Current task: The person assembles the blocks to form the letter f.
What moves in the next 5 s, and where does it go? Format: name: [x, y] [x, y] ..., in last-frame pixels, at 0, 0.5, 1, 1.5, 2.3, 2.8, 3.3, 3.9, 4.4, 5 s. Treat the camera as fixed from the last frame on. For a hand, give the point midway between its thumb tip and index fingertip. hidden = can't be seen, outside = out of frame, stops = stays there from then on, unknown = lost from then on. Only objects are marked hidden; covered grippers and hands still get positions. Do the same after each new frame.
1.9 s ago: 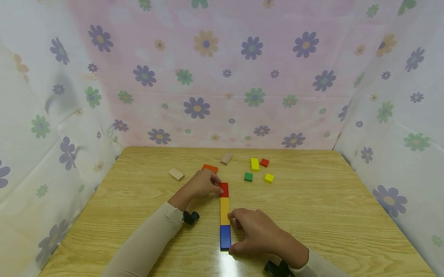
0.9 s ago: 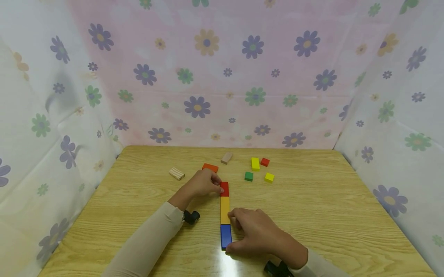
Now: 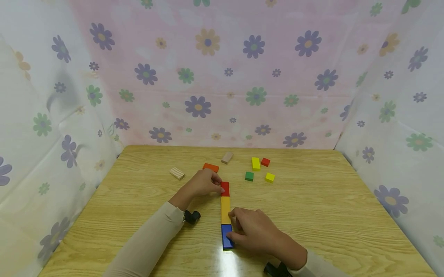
left hand: [228, 188] [227, 188] [228, 188] [227, 188] [227, 188] [228, 189] [227, 188] [224, 191] [225, 200] [228, 204]
right hand: [232, 228] [232, 227] [232, 227] [231, 227] [229, 230] [228, 230] [228, 229] [228, 229] [230, 226] [233, 217]

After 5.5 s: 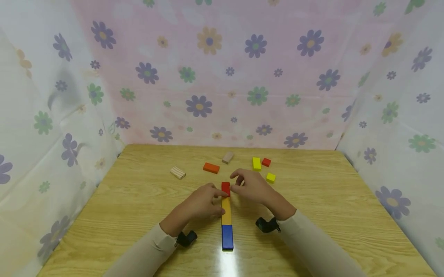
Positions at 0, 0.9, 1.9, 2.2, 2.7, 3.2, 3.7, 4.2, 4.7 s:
orange rectangular block: [212, 168] [212, 168] [212, 167] [214, 168] [219, 168] [224, 169] [228, 169] [232, 170] [234, 173]
right hand: [234, 184] [221, 168] [221, 171] [223, 171] [228, 173] [233, 174] [236, 171] [241, 172] [244, 175]

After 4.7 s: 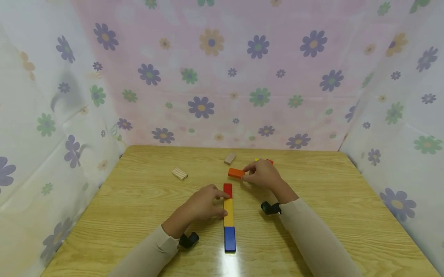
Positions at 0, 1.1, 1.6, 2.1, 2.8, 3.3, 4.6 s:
orange rectangular block: [237, 174] [242, 181] [243, 183] [242, 186] stops
right hand: [246, 176] [253, 183] [253, 185] [252, 187] [251, 189] stops

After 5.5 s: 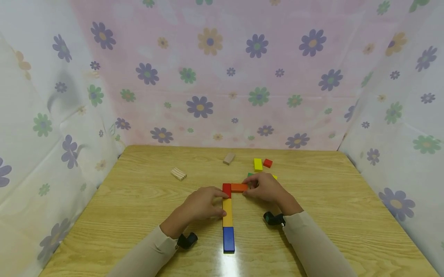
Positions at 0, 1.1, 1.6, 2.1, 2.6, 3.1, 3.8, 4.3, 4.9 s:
left hand: [232, 208] [232, 208] [231, 208] [231, 209] [231, 206] [226, 201] [192, 178] [184, 173] [182, 171]

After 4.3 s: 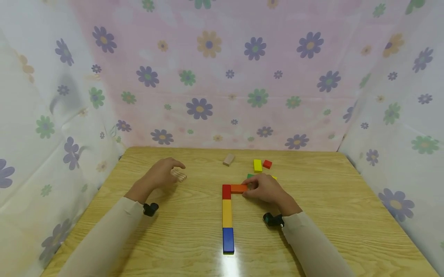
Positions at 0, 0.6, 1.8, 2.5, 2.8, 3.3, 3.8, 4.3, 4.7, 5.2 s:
pale striped wooden block: [180, 175] [180, 175] [178, 175] [179, 175] [179, 175] [179, 175] [180, 176] [182, 176] [185, 175] [190, 176]

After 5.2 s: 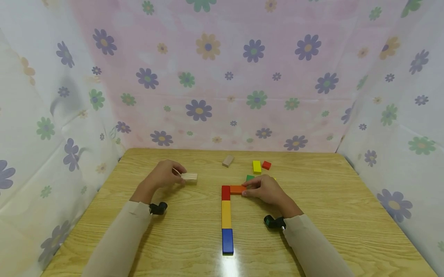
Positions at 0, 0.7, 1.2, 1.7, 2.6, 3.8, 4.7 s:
pale striped wooden block: [189, 177] [196, 178] [203, 181] [208, 185] [211, 187] stops
left hand: [190, 178] [196, 180] [203, 183] [207, 186] [211, 190] stops

